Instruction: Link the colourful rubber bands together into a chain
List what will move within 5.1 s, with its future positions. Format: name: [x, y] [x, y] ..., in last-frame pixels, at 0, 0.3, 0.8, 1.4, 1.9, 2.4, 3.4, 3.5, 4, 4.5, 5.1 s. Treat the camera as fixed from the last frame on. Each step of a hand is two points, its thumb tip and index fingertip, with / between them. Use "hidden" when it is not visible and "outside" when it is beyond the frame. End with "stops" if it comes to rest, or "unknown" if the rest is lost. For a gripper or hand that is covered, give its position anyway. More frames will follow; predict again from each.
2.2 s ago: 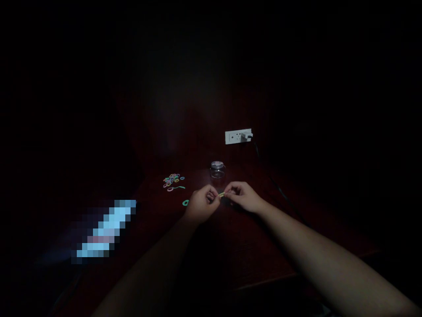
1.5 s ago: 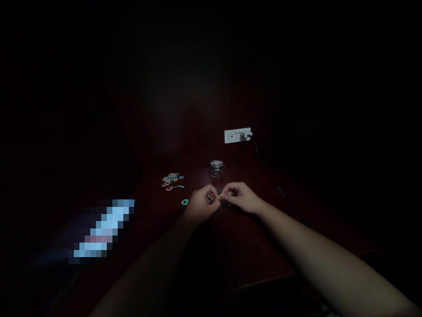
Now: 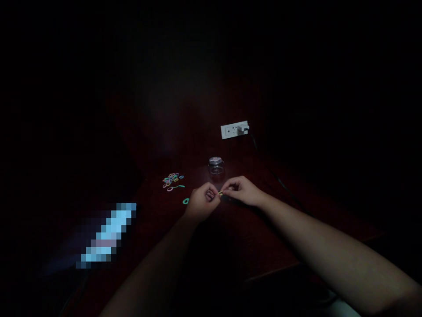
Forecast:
yellow rubber band: [220, 194] [221, 192] [222, 192] [224, 188] [233, 183] [230, 190] [231, 187] [231, 187] [231, 189] stops
left hand: [220, 196]/[218, 197] [219, 195]/[218, 196] [221, 195]/[220, 195] [220, 194]/[219, 194] [217, 190]/[218, 192] [219, 193]/[219, 194] [216, 190]/[217, 191] [215, 190]/[216, 191] [214, 189]/[215, 191] [212, 189]/[213, 190] [166, 182]/[171, 179]
right hand: [223, 193]/[221, 192] [223, 192]/[223, 192] [223, 190]/[224, 192] [226, 186]/[225, 187] [237, 183]/[236, 183] [231, 188]/[234, 190] [234, 185]/[235, 186] [234, 187]/[234, 187] [236, 191]/[232, 189] [236, 190]/[233, 189] [232, 191]/[231, 191]

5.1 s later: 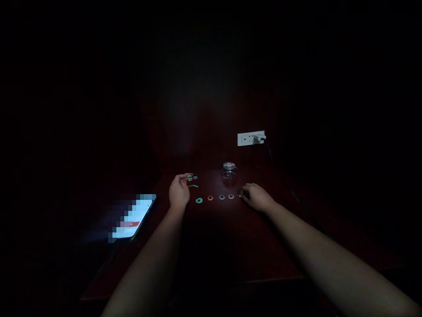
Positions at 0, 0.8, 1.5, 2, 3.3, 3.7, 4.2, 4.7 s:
green rubber band strand: [193, 186] [195, 187] [209, 193] [228, 207] [229, 211] [229, 213] [228, 212] [223, 205]
left hand: [183, 180]/[188, 177] [193, 185]/[193, 187] [207, 196]/[208, 193] [227, 214]/[228, 211] [227, 217]/[231, 214] [227, 216]/[232, 214] [225, 215]/[228, 210] [222, 208]/[223, 205]
right hand: [243, 196]/[242, 197] [241, 193]/[241, 193] [228, 202]/[227, 201] [228, 211]/[230, 213] [228, 218]/[231, 218] [228, 218]/[231, 220] [228, 217]/[228, 218] [223, 208]/[224, 209]

